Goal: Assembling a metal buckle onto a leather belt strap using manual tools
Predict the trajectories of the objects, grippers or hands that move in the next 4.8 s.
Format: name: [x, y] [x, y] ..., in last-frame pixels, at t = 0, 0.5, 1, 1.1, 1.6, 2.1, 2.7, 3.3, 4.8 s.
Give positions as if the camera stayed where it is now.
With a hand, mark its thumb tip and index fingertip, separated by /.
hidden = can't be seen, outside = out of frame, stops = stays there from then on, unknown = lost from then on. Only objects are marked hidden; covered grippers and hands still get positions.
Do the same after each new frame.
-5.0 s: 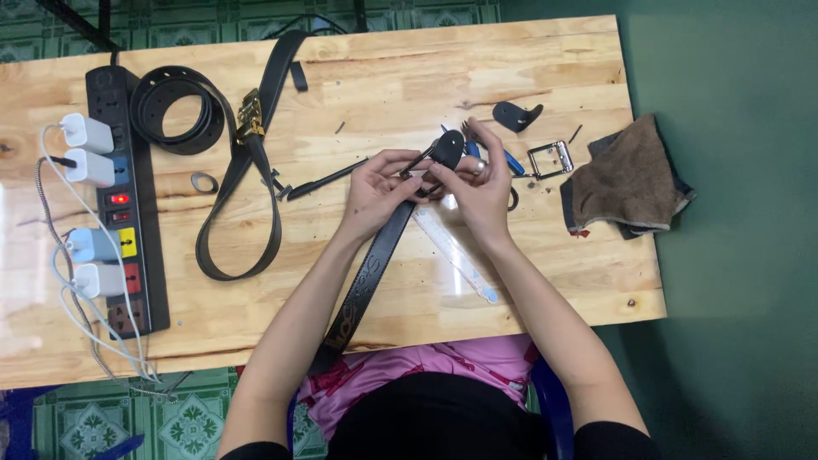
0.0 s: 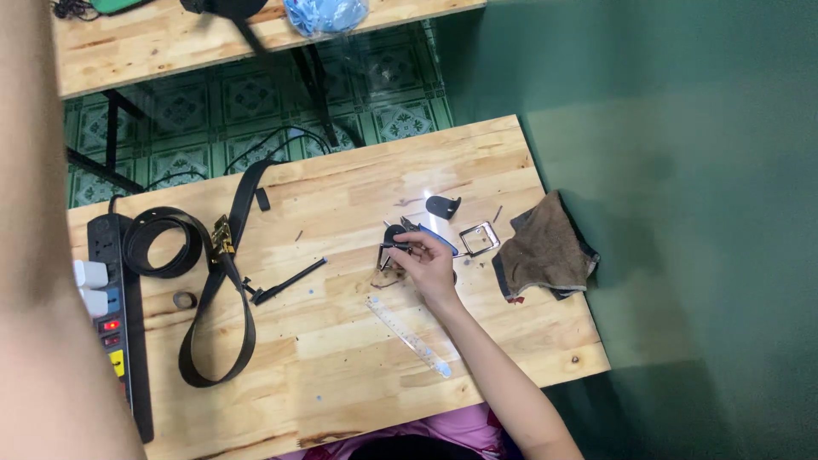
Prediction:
black leather belt strap with lettering: [248, 34] [259, 90] [277, 181] [319, 267] [342, 274] [328, 219] [331, 208] stops
metal buckle with black leather tab: [391, 248] [387, 253] [397, 248] [409, 245] [396, 245] [390, 248] [361, 276] [356, 280] [361, 283]
right hand: [388, 252]/[395, 236] [386, 257]/[392, 241] [394, 251]/[402, 243] [410, 259]/[407, 242] [395, 248]/[403, 237] [388, 252]/[396, 241] [359, 287]/[358, 272] [357, 287]/[354, 274] [360, 295]/[353, 277]

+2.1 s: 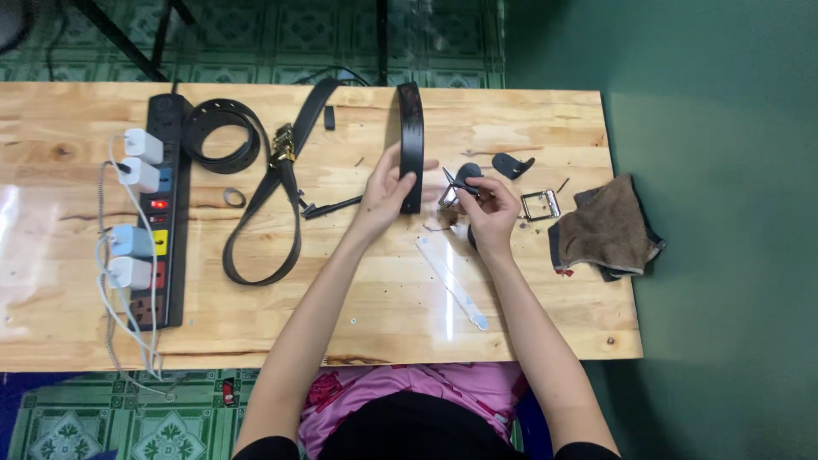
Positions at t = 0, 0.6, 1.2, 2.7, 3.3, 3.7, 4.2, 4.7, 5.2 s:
metal buckle with black leather tab: [460, 185] [428, 205] [423, 208] [428, 211] stops
left hand: [417, 179]/[411, 140] [414, 170]/[406, 144] [414, 172]/[407, 161] [416, 173]/[411, 161] [418, 177]/[417, 174] [423, 185]/[419, 177] [422, 184]/[419, 178] [419, 186]/[416, 169] [425, 192]/[425, 163]
right hand: [457, 189]/[469, 180] [423, 216]/[427, 200] [422, 215]/[424, 200] [424, 223]/[423, 202] [433, 213]/[427, 195] [432, 214]/[444, 190] [431, 216]/[448, 203] [430, 212]/[436, 194] [432, 215]/[432, 194]

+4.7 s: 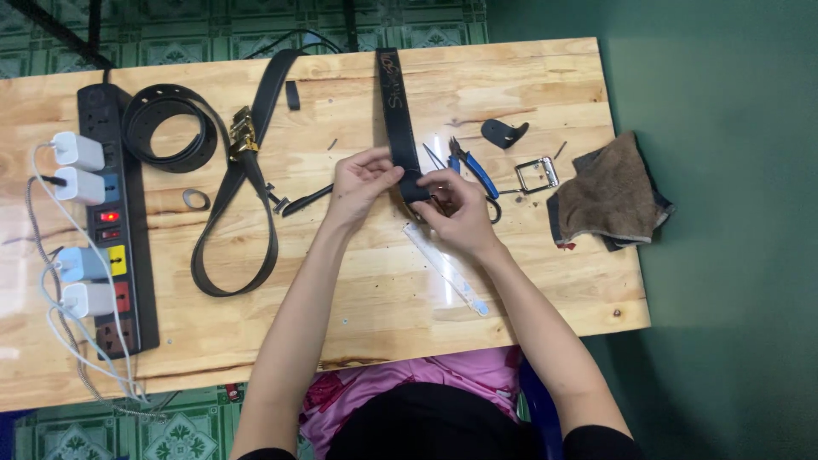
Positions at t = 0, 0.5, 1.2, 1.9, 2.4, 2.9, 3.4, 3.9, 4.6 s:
metal buckle with black leather tab: [418, 195] [418, 199] [418, 208] [420, 215] [418, 215] stops
right hand: [415, 201]/[420, 181] [418, 204]/[415, 181] [423, 194]/[439, 172] [528, 214]/[523, 211] [506, 206]/[505, 207] [415, 188]/[416, 182] [417, 188]/[418, 182] [410, 183]/[409, 179] [414, 182]/[409, 172]

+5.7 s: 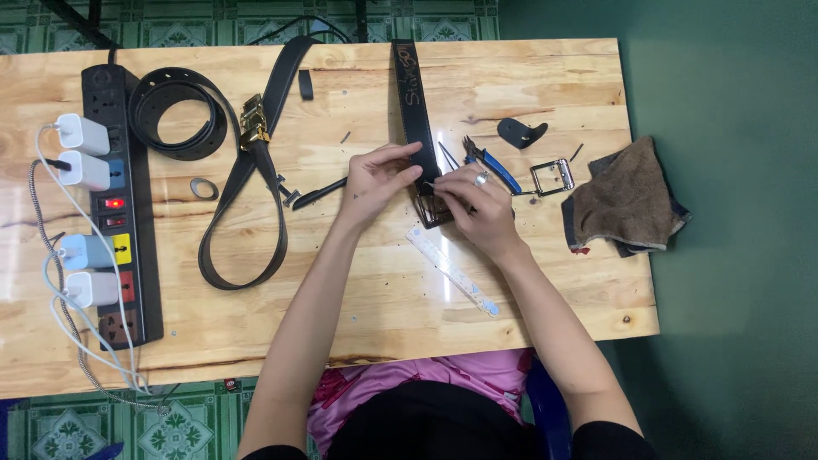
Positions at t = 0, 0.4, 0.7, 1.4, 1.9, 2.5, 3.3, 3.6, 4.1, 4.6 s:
metal buckle with black leather tab: [432, 206] [429, 207] [427, 208] [422, 202] [422, 205] [415, 200] [422, 199] [428, 199] [429, 211] [433, 209]
left hand: [423, 170]/[419, 143] [424, 170]/[420, 142] [423, 170]/[419, 144] [425, 169]/[418, 143] [429, 174]/[427, 151] [417, 177]/[409, 135] [417, 175]/[406, 135] [422, 179]/[406, 139] [427, 183]/[406, 116] [431, 183]/[412, 121]
right hand: [435, 187]/[431, 190] [433, 185]/[428, 179] [429, 188]/[429, 189] [434, 182]/[430, 184] [432, 182]/[433, 180] [452, 176]/[444, 173] [440, 182]/[429, 174] [439, 182]/[438, 163] [434, 186]/[434, 164] [435, 186]/[446, 155]

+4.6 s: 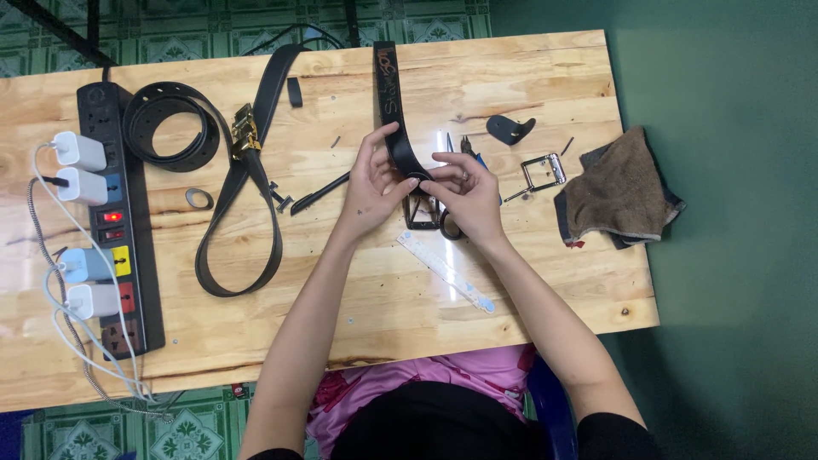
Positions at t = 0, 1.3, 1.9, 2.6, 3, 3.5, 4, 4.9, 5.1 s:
black leather belt strap with lettering: [391, 109] [401, 118] [408, 111] [402, 111] [398, 113] [398, 112] [400, 116] [408, 110] [408, 109]
metal buckle with black leather tab: [422, 208] [437, 201] [426, 198] [418, 198] [427, 202] stops
left hand: [418, 183]/[396, 122] [430, 184]/[410, 179] [414, 168]/[420, 165] [411, 170]/[414, 155] [409, 176]/[407, 163] [410, 173]/[409, 164] [416, 178]/[412, 164] [418, 179]/[414, 161] [424, 184]/[419, 165]
right hand: [424, 186]/[433, 155] [437, 182]/[442, 168] [409, 190]/[414, 175] [415, 187]/[425, 167] [424, 186]/[434, 190] [429, 188]/[443, 195] [431, 185]/[445, 197] [429, 185]/[434, 175] [431, 183]/[433, 173]

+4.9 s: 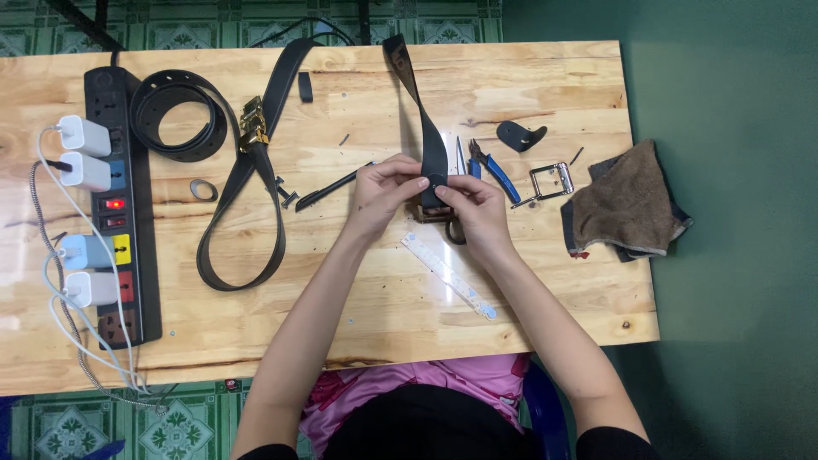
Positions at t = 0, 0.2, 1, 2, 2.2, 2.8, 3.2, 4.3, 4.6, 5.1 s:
black leather belt strap with lettering: [423, 112] [423, 111] [431, 108] [435, 119] [437, 119] [432, 113] [417, 119] [394, 106] [408, 104] [423, 116]
metal buckle with black leather tab: [436, 204] [439, 206] [413, 212] [428, 215] [427, 217] [411, 205] [404, 196] [400, 210] [405, 206] [407, 206]
left hand: [429, 182]/[426, 163] [434, 187]/[430, 168] [426, 175]/[428, 158] [433, 188]/[430, 169] [438, 195]/[435, 175] [419, 179]/[415, 162] [416, 174]/[408, 154] [407, 178]/[400, 147] [415, 174]/[409, 147] [417, 175]/[413, 148]
right hand: [439, 188]/[444, 179] [441, 186]/[444, 177] [469, 178]/[485, 158] [440, 179]/[448, 174] [438, 186]/[446, 178] [453, 172]/[453, 185] [443, 179]/[449, 191] [407, 202]/[413, 210] [558, 183]/[557, 169] [579, 187]/[580, 183]

